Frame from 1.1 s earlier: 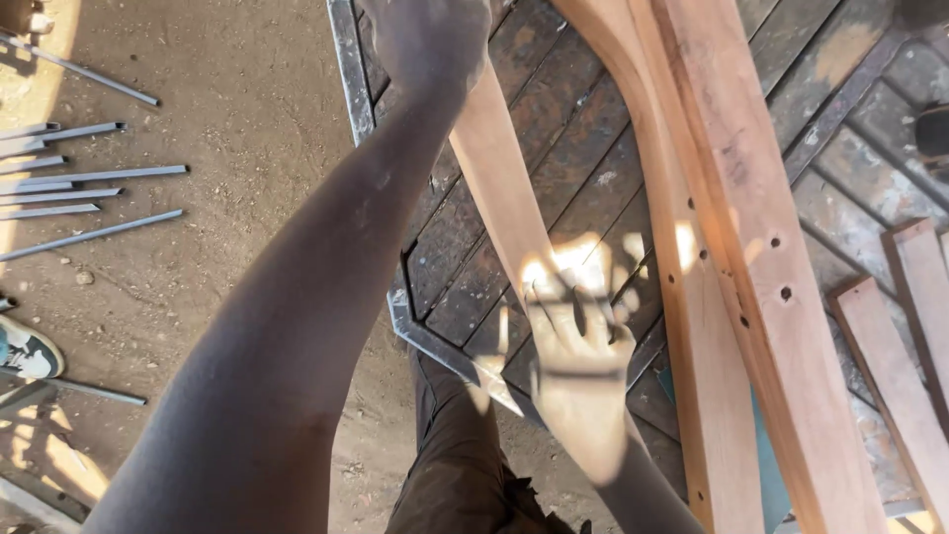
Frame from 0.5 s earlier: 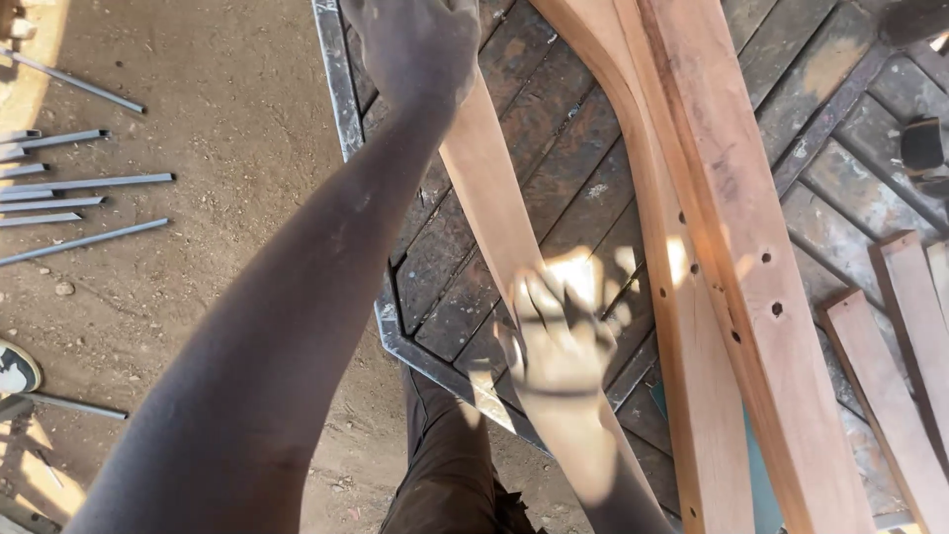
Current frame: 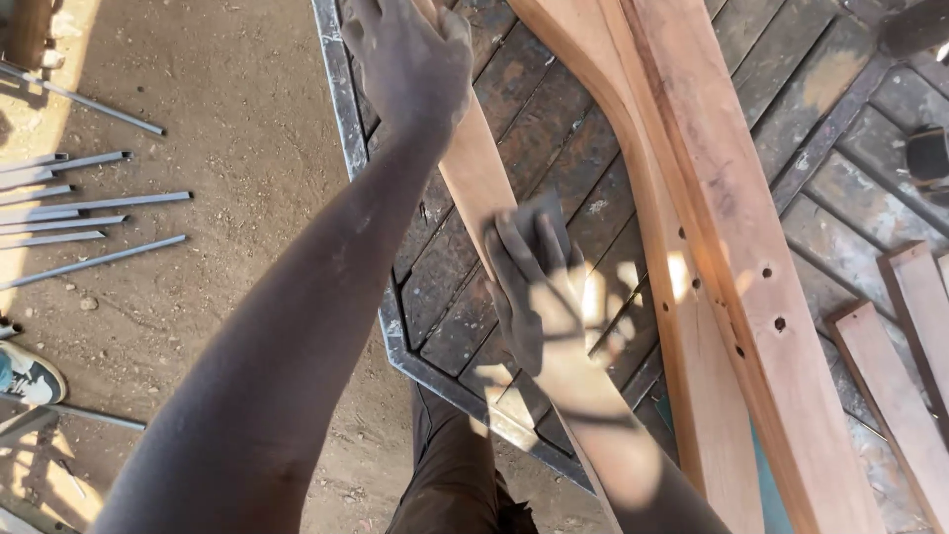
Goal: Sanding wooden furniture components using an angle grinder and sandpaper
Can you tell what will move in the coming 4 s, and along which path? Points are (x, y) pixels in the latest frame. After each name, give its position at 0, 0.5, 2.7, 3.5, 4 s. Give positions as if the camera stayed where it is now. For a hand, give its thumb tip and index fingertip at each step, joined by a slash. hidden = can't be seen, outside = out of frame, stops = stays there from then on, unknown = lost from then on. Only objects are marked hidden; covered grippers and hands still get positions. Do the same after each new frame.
dark sandpaper piece: (537, 220) (509, 172) (512, 172) (543, 281) (517, 237)
long pale shaped wooden rail with drilled hole: (470, 160) (467, 142) (459, 135) (462, 138) (459, 126)
left hand: (433, 14)/outside (445, 11)/outside (438, 7)/outside (438, 2)/outside outside
right hand: (496, 298)/(495, 249) (484, 238)/(470, 193) (491, 231)/(474, 191) (519, 321)/(505, 284) (480, 305)/(471, 259)

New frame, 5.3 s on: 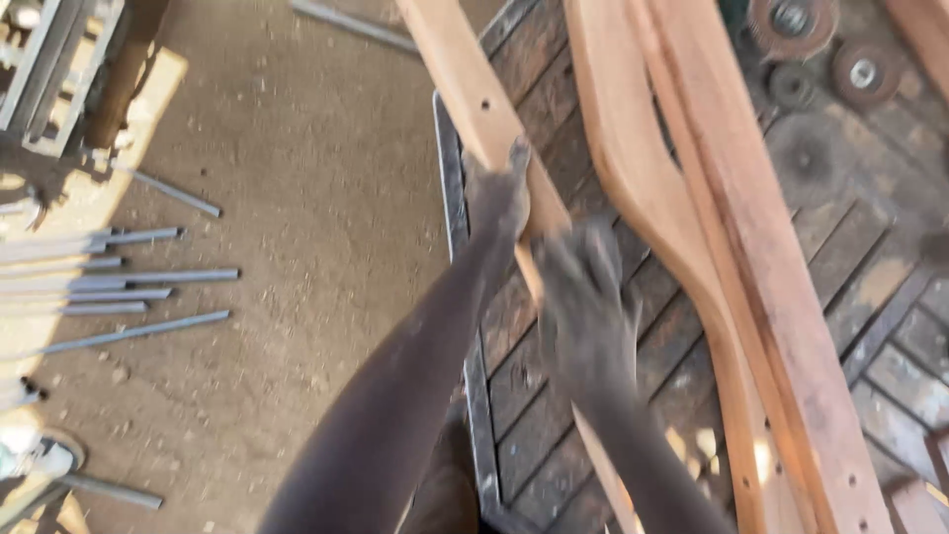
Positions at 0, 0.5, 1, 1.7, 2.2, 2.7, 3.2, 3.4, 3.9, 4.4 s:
dark sandpaper piece: (581, 240) (559, 218) (576, 257) (541, 197) (554, 225) (543, 227) (542, 225) (529, 189) (522, 184) (513, 138)
long pale shaped wooden rail with drilled hole: (537, 196) (514, 165) (514, 199) (495, 161) (515, 181) (511, 170) (506, 174) (510, 164) (502, 168) (494, 161)
left hand: (519, 142)/(460, 157) (515, 150)/(472, 157) (497, 229)/(525, 243) (474, 123)/(527, 166) (468, 161)/(523, 196) (472, 151)/(525, 184) (470, 153)/(519, 178) (472, 167)/(520, 183) (484, 167)/(525, 190) (480, 149)/(530, 170)
right hand: (544, 313)/(535, 260) (521, 266)/(522, 214) (551, 310)/(535, 267) (503, 219)/(527, 219) (515, 213)/(580, 179) (512, 220)/(547, 183) (506, 214)/(546, 181) (503, 186)/(536, 145) (495, 187)/(539, 143) (488, 164)/(524, 136)

